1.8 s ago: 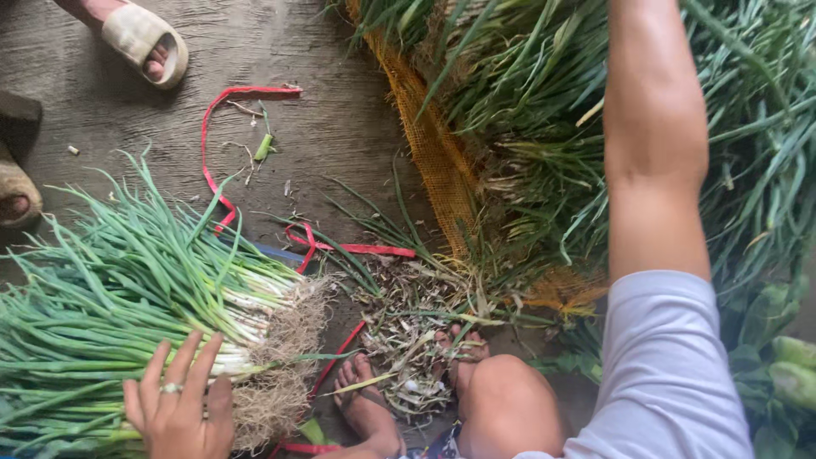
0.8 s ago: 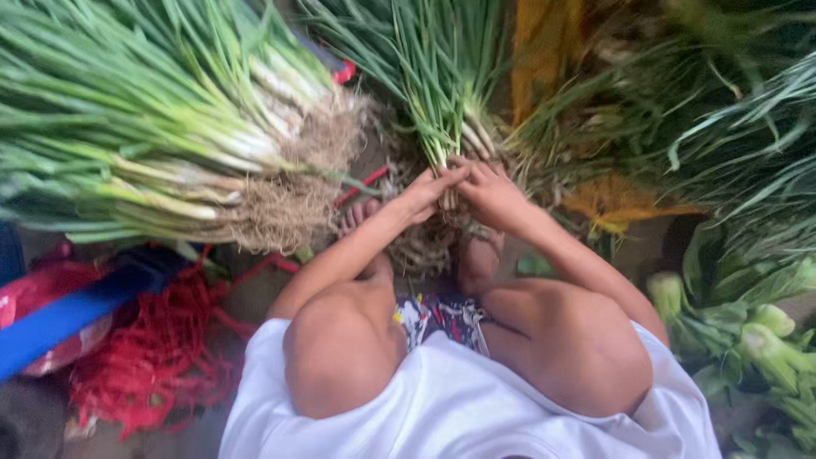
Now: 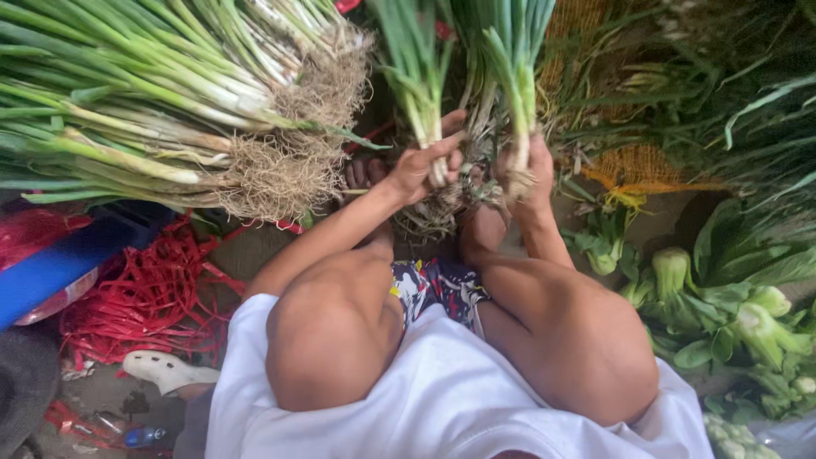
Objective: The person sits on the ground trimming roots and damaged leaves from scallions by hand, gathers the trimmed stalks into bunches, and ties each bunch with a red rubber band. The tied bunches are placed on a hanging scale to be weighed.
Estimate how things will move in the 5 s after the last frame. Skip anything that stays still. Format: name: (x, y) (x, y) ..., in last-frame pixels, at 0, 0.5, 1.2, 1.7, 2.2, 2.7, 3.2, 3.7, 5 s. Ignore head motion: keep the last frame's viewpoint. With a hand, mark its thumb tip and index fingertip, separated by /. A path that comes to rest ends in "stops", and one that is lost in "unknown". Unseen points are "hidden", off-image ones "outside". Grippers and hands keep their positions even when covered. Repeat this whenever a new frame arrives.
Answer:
bunch of scallions: (418, 87) (424, 86) (436, 73) (446, 47) (482, 77) outside outside outside outside
left hand: (448, 143)/(460, 118) (422, 123)/(449, 127) (435, 142)/(461, 129) (454, 120)/(471, 115) (484, 153)/(495, 139) (527, 165)/(530, 21) outside outside outside
right hand: (537, 128)/(512, 131) (618, 157)/(626, 155) (529, 109)/(539, 75) (473, 164)/(505, 124) (492, 131)/(492, 114) (506, 76)/outside (15, 130)/outside (110, 81)/outside outside

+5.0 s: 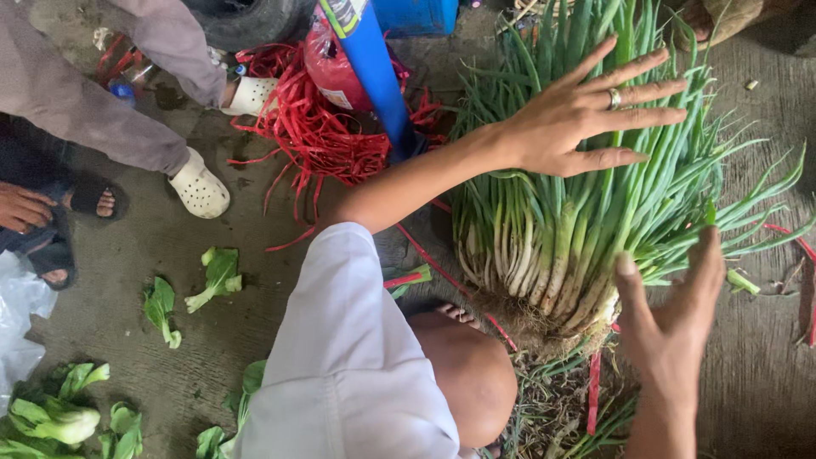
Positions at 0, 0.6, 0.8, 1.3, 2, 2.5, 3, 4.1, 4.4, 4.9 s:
bunch of scallions: hidden hidden hidden hidden outside outside outside (576, 396) outside outside
left hand: (635, 166)/(680, 121) (601, 368)/(661, 324) outside outside outside outside outside outside (484, 455)/outside outside
right hand: (618, 261)/(718, 229) outside/(656, 451) outside unknown

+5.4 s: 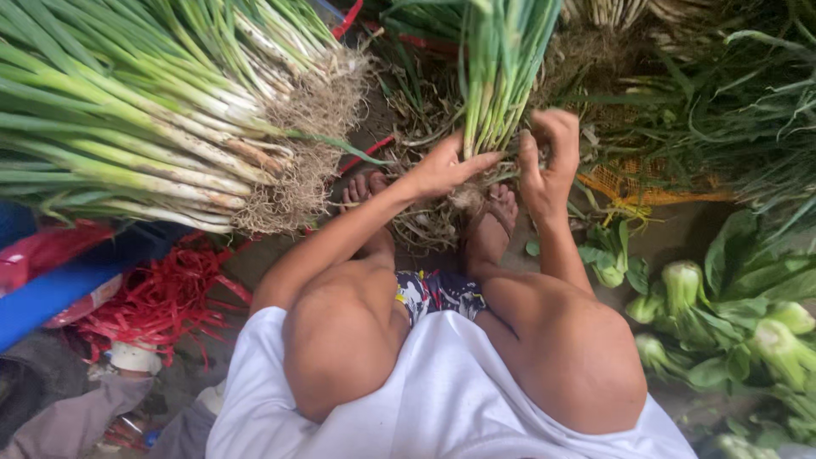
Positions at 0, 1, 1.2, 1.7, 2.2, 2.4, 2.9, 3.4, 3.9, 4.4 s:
bunch of scallions: (495, 89) (488, 70) (486, 70) (469, 75) (471, 79) (473, 79) (467, 81) (461, 83) (469, 85) (465, 89)
left hand: (493, 160)/(501, 133) (453, 116)/(479, 105) (447, 107)/(471, 97) (449, 117)/(460, 106) (466, 126)/(468, 114) (470, 129)/(467, 113) (473, 134)/(475, 119) (470, 125)/(478, 113) (487, 158)/(479, 127) (481, 155)/(474, 126)
right hand: (522, 139)/(528, 123) (429, 185)/(433, 179) (441, 259)/(443, 243) (483, 140)/(482, 129) (483, 144)/(479, 135) (492, 136)/(489, 142) (488, 149)/(498, 129) (519, 134)/(512, 126) (566, 106)/(557, 111) (556, 106)/(557, 102)

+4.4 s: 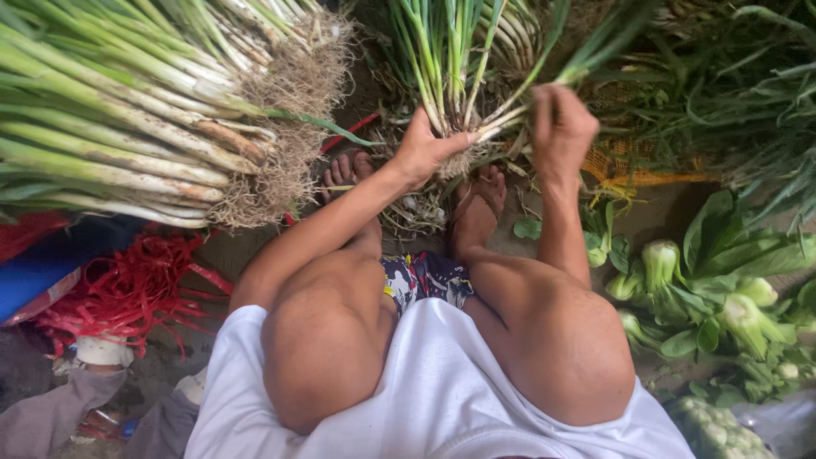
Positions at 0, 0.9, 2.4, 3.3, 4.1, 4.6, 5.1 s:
bunch of scallions: (456, 64) (473, 51) (469, 49) (460, 36) (473, 24) (475, 31) (475, 33)
left hand: (475, 136)/(467, 105) (465, 115)/(472, 96) (443, 81)/(460, 69) (438, 79)/(448, 65) (472, 138)/(471, 117) (468, 98)/(477, 93) (451, 75)/(471, 85)
right hand: (552, 85)/(553, 81) (492, 96)/(495, 78) (465, 145)/(474, 119) (468, 174)/(472, 158) (493, 81)/(503, 84) (501, 52)/(512, 57) (432, 189)/(433, 163)

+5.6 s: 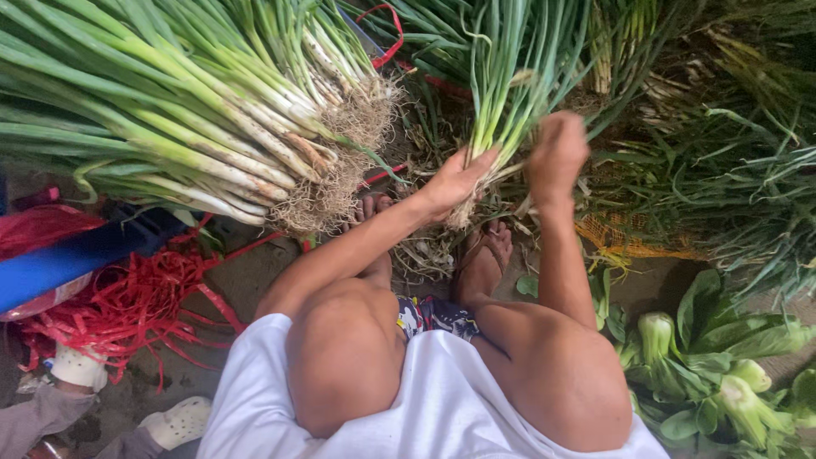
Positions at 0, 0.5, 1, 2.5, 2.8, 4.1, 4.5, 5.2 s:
bunch of scallions: (504, 108) (509, 118) (488, 115) hidden hidden outside outside (269, 49)
left hand: (491, 152)/(499, 152) (488, 205)/(496, 191) (479, 230)/(481, 227) (205, 90)/(178, 15) (164, 85)/(137, 48) outside outside (194, 27)/(210, 3)
right hand: (554, 119)/(554, 122) (525, 197)/(527, 190) (470, 162)/(475, 131) unknown

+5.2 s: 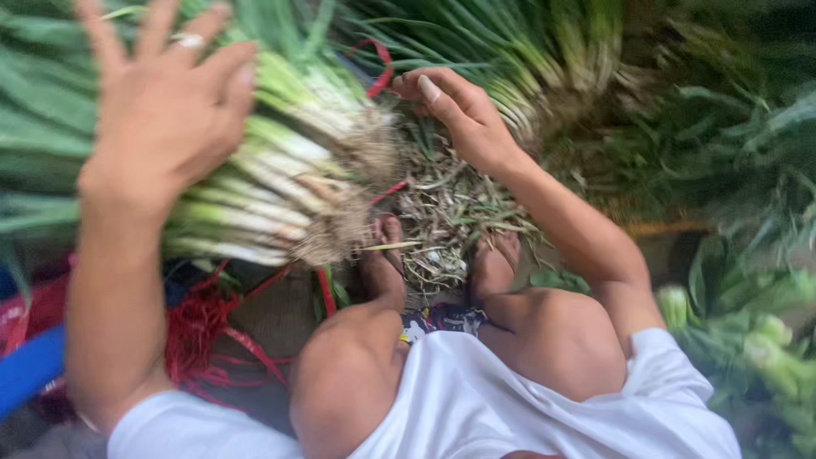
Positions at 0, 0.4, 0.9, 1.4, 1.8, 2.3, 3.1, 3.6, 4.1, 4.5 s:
bunch of scallions: (574, 38) (574, 38) (512, 87) (502, 117) (501, 133) (556, 72) (197, 4) outside outside hidden
left hand: (242, 84)/(250, 60) (304, 86)/(297, 59) (492, 272)/(511, 246) (509, 188)/(514, 178) (512, 206)/(517, 198) (466, 208)/(464, 187) (404, 200)/(408, 185) (370, 185)/(373, 167) (353, 192)/(355, 174) (384, 228)/(388, 212)
right hand: (440, 92)/(420, 81) (582, 79)/(587, 63) (527, 133)/(537, 115) (530, 162)/(518, 152) (517, 166)/(501, 158) (549, 115)/(537, 95) (250, 106)/(215, 2) (213, 39)/outside outside outside

